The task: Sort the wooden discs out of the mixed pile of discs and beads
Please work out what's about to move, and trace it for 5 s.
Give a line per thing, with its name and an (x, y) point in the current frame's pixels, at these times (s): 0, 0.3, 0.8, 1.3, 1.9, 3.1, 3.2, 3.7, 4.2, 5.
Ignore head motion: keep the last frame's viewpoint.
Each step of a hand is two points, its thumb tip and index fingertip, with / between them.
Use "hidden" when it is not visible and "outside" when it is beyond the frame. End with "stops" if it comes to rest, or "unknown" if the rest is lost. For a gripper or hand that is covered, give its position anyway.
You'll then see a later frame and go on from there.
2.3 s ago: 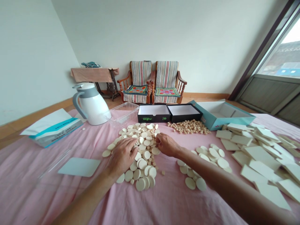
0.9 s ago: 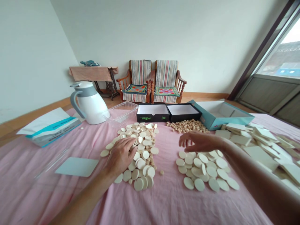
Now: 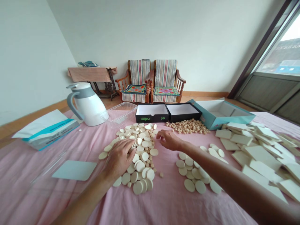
right hand: (164, 140)/(158, 140) (158, 143)/(153, 142) (176, 124)/(172, 123) (152, 155)/(154, 150) (188, 165)/(182, 160) (154, 137)/(151, 135) (154, 136)/(151, 135) (173, 124)/(170, 123) (153, 134)/(150, 134) (162, 127)/(159, 124)

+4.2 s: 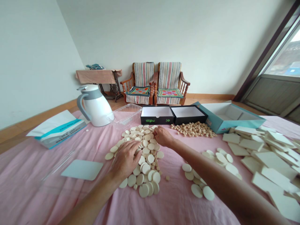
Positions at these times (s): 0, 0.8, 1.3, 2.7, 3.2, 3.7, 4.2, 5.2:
round wooden disc: (161, 134) (161, 134) (161, 134) (161, 134) (170, 138) hidden hidden hidden
left hand: (139, 151)/(142, 142) (140, 150)/(142, 143) (139, 151)/(143, 143) (140, 150)/(143, 142) (141, 150)/(144, 144) (149, 153)/(151, 151) (175, 186)/(176, 189) (175, 163)/(176, 161)
right hand: (158, 136)/(155, 135) (167, 129)/(164, 126) (163, 129)/(161, 125) (169, 136)/(164, 132) (170, 139)/(168, 136) (207, 156)/(200, 151) (196, 164)/(192, 165) (196, 163)/(191, 165)

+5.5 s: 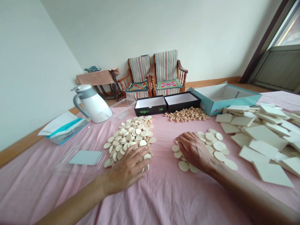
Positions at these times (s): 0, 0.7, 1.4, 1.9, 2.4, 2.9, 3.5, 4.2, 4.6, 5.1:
round wooden disc: (153, 140) (153, 140) (153, 140) (153, 140) (181, 142) hidden hidden hidden hidden hidden
small wooden bead: hidden hidden (153, 151) (153, 151) (153, 151) (152, 151) (169, 115) hidden hidden hidden
left hand: (145, 174)/(152, 163) (139, 141)/(142, 140) (134, 140)/(136, 140) (133, 140)/(136, 139) (136, 143)/(140, 140) stops
right hand: (179, 143)/(177, 145) (158, 156)/(156, 151) (170, 136)/(166, 137) (160, 140)/(155, 136) (188, 144)/(183, 142) (154, 152)/(152, 149) (171, 117)/(168, 117) (165, 129)/(161, 128) (154, 139)/(151, 139) (154, 142)/(151, 142)

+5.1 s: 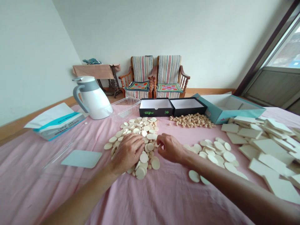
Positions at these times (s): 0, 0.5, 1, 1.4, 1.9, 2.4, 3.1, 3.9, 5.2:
right hand: (163, 146)/(160, 145) (171, 124)/(169, 125) (180, 123)/(177, 122) (160, 147)/(157, 145) (160, 149)/(156, 147) (174, 128)/(170, 126) (159, 146)/(154, 145) (152, 139)/(146, 136) (158, 140)/(154, 137)

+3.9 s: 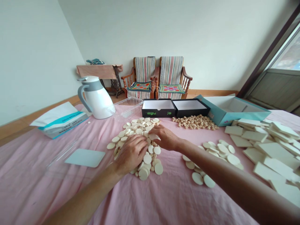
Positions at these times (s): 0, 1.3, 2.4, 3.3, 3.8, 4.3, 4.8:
left hand: (148, 146)/(150, 145) (148, 146)/(150, 145) (147, 146)/(150, 144) (147, 145)/(151, 144) (153, 142)/(155, 143) unknown
right hand: (155, 139)/(149, 137) (161, 140)/(157, 138) (176, 138)/(171, 139) (181, 154)/(172, 149) (186, 177)/(184, 176) (195, 160)/(191, 164) (196, 159)/(190, 161)

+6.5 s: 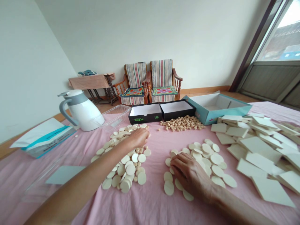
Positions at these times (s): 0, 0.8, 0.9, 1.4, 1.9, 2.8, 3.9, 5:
left hand: (144, 140)/(146, 141) (150, 143)/(152, 145) (157, 137)/(159, 139) (164, 123)/(166, 123) (130, 149)/(133, 149) (128, 152)/(131, 152) stops
right hand: (174, 166)/(173, 172) (174, 167)/(174, 173) (174, 167)/(175, 173) (175, 166)/(176, 173) (169, 165)/(166, 165) (154, 140)/(151, 140) (154, 142)/(151, 141) (144, 152)/(142, 153)

